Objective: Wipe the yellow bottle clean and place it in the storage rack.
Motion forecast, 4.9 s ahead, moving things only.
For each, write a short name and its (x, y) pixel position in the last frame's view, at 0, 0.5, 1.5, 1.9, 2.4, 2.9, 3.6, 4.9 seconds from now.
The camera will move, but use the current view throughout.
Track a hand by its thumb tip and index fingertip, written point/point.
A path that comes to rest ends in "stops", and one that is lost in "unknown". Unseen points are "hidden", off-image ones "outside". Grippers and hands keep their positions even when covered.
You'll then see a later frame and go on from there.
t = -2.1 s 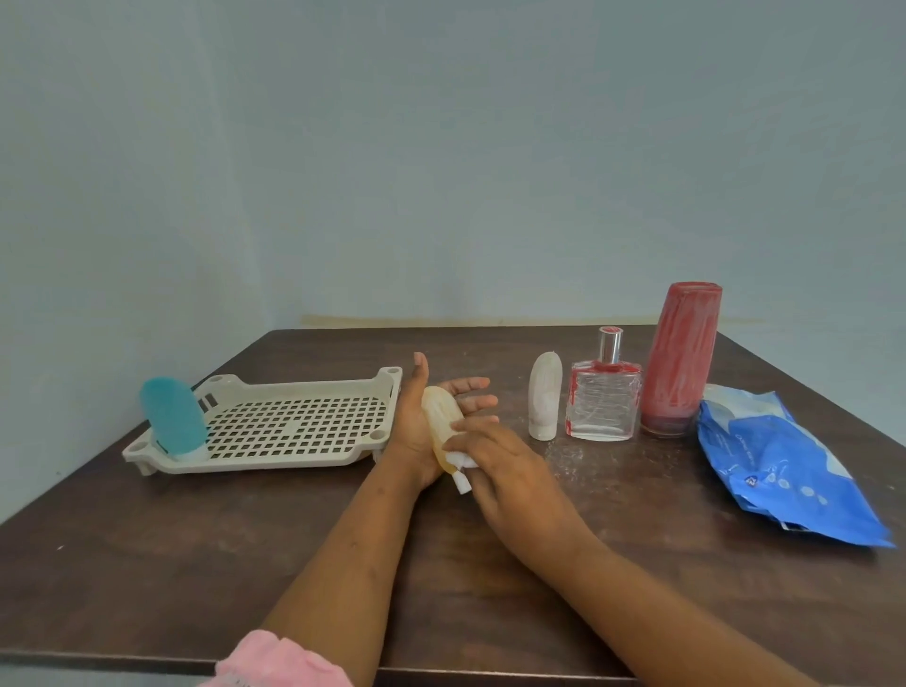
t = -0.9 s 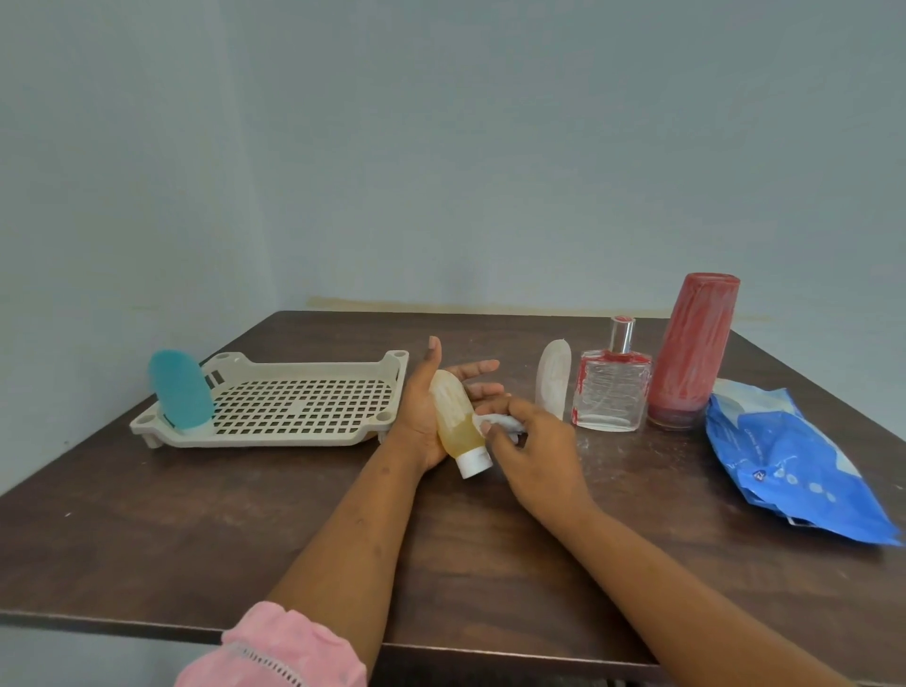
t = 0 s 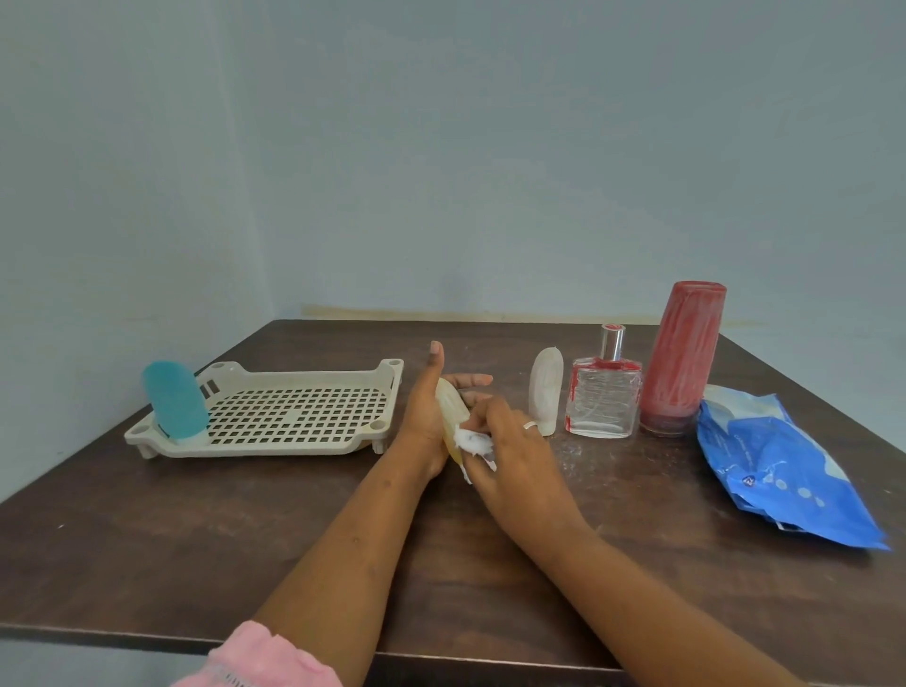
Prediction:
yellow squeeze bottle with white cap: (453, 424) (451, 418) (449, 415) (455, 430) (463, 435) (464, 434) (466, 438) (470, 440)
crumpled white wet wipe: (476, 445) (455, 459) (449, 460) (480, 434) (504, 427) stops
left hand: (443, 343)/(492, 389) (440, 343)/(490, 396) (430, 344)/(486, 392) (440, 346)/(489, 394) (446, 350)/(503, 391) (444, 350)/(505, 389) (449, 350)/(514, 393) (453, 350)/(518, 392)
right hand: (459, 439)/(465, 424) (449, 456)/(452, 443) (449, 454)/(445, 447) (468, 430)/(471, 414) (495, 424)/(501, 411) (489, 419)/(501, 402) stops

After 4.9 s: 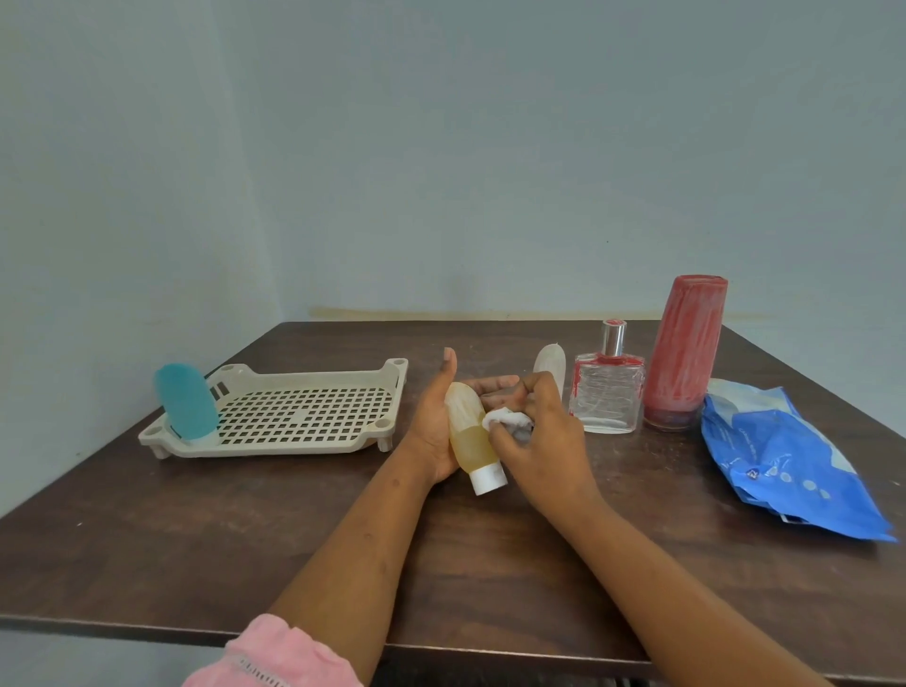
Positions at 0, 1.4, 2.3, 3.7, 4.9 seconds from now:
yellow squeeze bottle with white cap: (473, 436) (474, 437) (468, 440) (465, 419) (469, 437)
crumpled white wet wipe: (507, 419) (502, 417) (483, 423) (462, 463) (492, 426)
left hand: (455, 348)/(520, 389) (458, 348)/(526, 393) (447, 347)/(512, 397) (463, 345)/(519, 403) (430, 343)/(512, 362)
right hand: (491, 418)/(508, 398) (486, 417)/(502, 384) (473, 427)/(475, 386) (460, 460)/(456, 446) (482, 425)/(492, 422)

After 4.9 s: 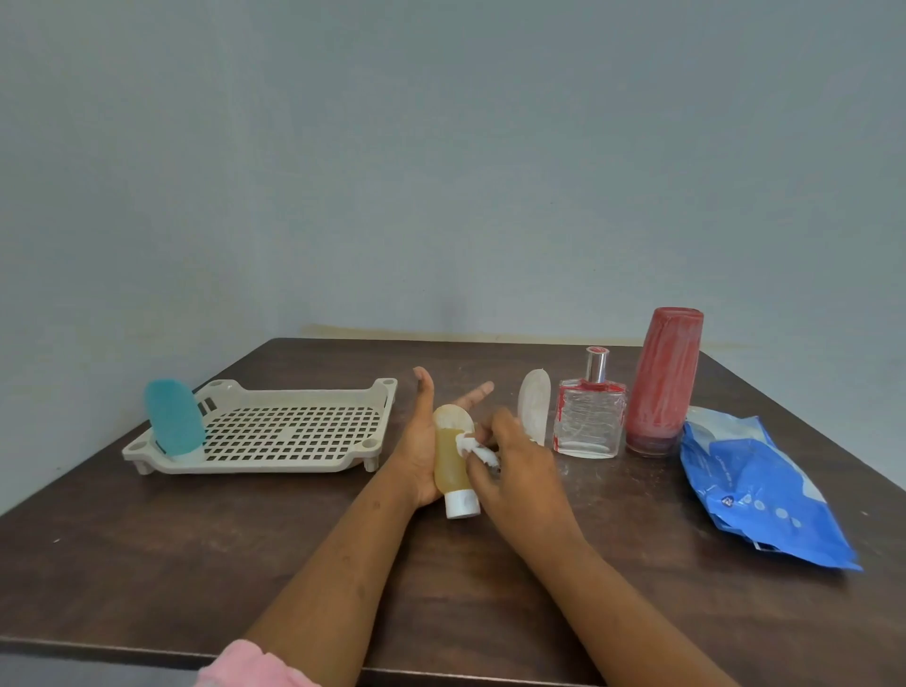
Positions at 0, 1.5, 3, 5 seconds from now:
yellow squeeze bottle with white cap: (454, 459) (460, 468) (461, 478) (458, 489)
crumpled white wet wipe: (477, 449) (498, 439) (497, 431) (472, 440)
left hand: (419, 365)/(499, 386) (423, 367)/(522, 423) (435, 368)/(525, 428) (449, 374)/(507, 448)
right hand: (467, 447)/(477, 445) (483, 437)/(494, 427) (495, 430)/(490, 413) (478, 434)/(477, 418)

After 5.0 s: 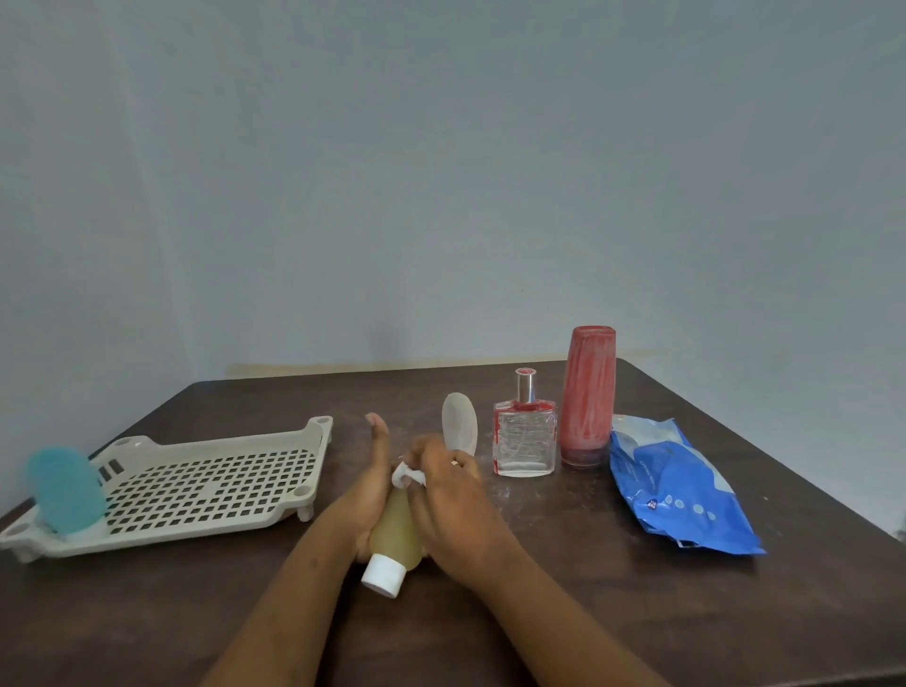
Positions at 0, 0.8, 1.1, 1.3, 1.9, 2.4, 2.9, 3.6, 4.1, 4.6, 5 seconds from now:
yellow squeeze bottle with white cap: (398, 528) (400, 525) (402, 523) (394, 527) (406, 521) (422, 533) (416, 507) (405, 496) (404, 493) (408, 503) (407, 503)
crumpled white wet wipe: (408, 476) (417, 478) (423, 467) (412, 493) (422, 474) (424, 465) (447, 455) (431, 477) (431, 474) (396, 468) (402, 469)
left hand: (380, 410)/(445, 478) (372, 408)/(456, 476) (367, 408)/(459, 479) (364, 409)/(451, 472) (367, 411)/(459, 470) (401, 415)/(480, 457) (370, 400)/(402, 383) (358, 404)/(417, 391) (350, 402)/(438, 442) (359, 404)/(453, 450) (360, 402)/(463, 447)
right hand: (414, 469)/(413, 452) (419, 475)/(411, 464) (424, 466)/(412, 428) (389, 493)/(389, 486) (428, 469)/(406, 451) (426, 460)/(411, 462) (446, 448)/(431, 463) (423, 464)/(421, 455) (423, 463)/(428, 457) (407, 486)/(391, 469) (410, 475)/(401, 470)

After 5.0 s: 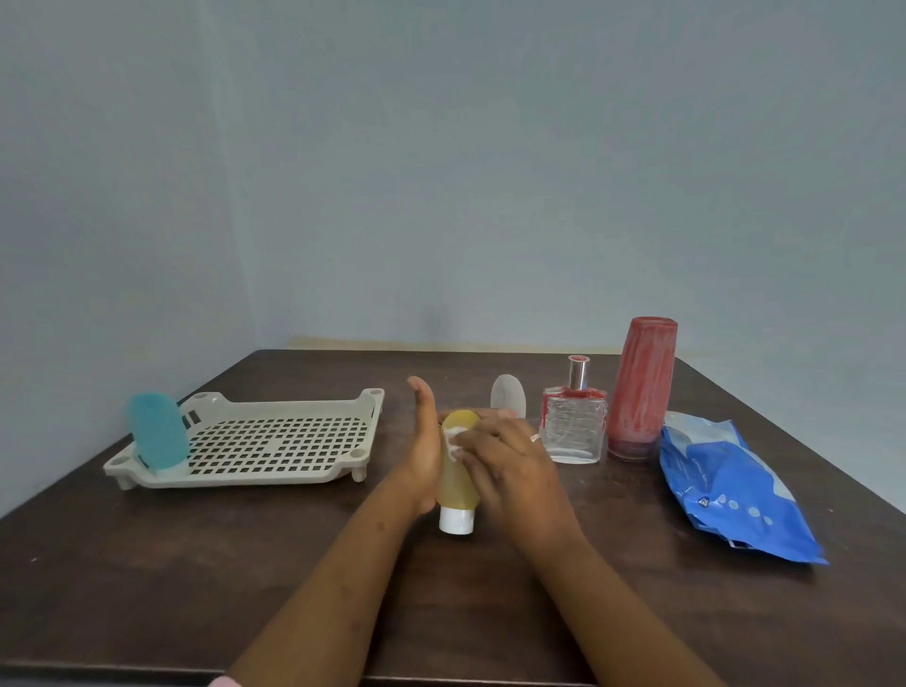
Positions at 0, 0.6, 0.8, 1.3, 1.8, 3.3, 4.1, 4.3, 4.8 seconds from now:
yellow squeeze bottle with white cap: (457, 473) (448, 465) (444, 461) (474, 423) (436, 446) (410, 442) (438, 422) (434, 430) (433, 446)
crumpled white wet wipe: (454, 441) (473, 467) (474, 490) (507, 440) (432, 448) (451, 494) (476, 472) (500, 456) (458, 455)
left hand: (418, 374)/(513, 426) (427, 376)/(489, 427) (415, 376)/(483, 416) (400, 367)/(450, 364) (395, 367)/(480, 378) (380, 366)/(447, 372) (413, 369)/(429, 366) (412, 367)/(428, 373) (420, 372)/(439, 397)
right hand: (462, 447)/(453, 442) (467, 453)/(470, 453) (467, 464)/(461, 464) (474, 440)/(491, 420) (449, 469)/(417, 442) (431, 484)/(443, 468) (474, 438)/(504, 414) (499, 422)/(513, 415) (459, 473)/(439, 461)

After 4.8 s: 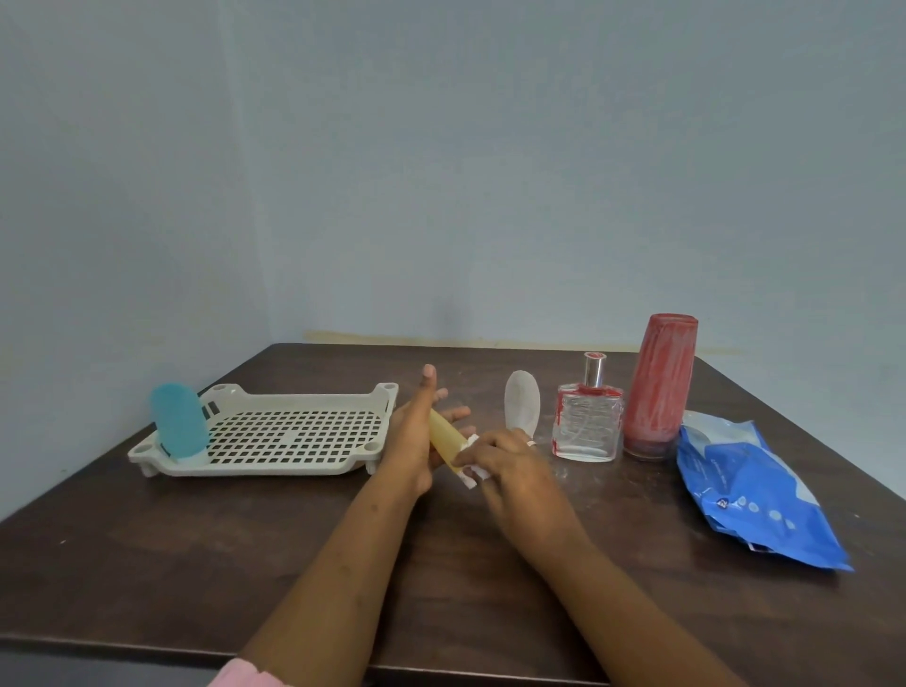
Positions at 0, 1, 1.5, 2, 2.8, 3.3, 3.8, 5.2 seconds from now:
yellow squeeze bottle with white cap: (446, 441) (459, 422) (382, 395) (235, 402) (245, 414) (244, 416) (238, 414) (225, 420)
crumpled white wet wipe: (471, 450) (504, 480) (458, 475) (421, 444) (417, 448) stops
left hand: (434, 367)/(453, 392) (477, 370)/(433, 349) (420, 382)/(351, 337) (276, 404)/(218, 369) (280, 418)/(245, 369) (272, 407)/(234, 358) (265, 416)/(233, 359) (228, 422)/(170, 357)
right hand: (472, 468)/(452, 456) (464, 470)/(493, 456) (426, 472)/(461, 420) (390, 437)/(430, 385) (386, 446)/(414, 402) (384, 450)/(403, 430) stops

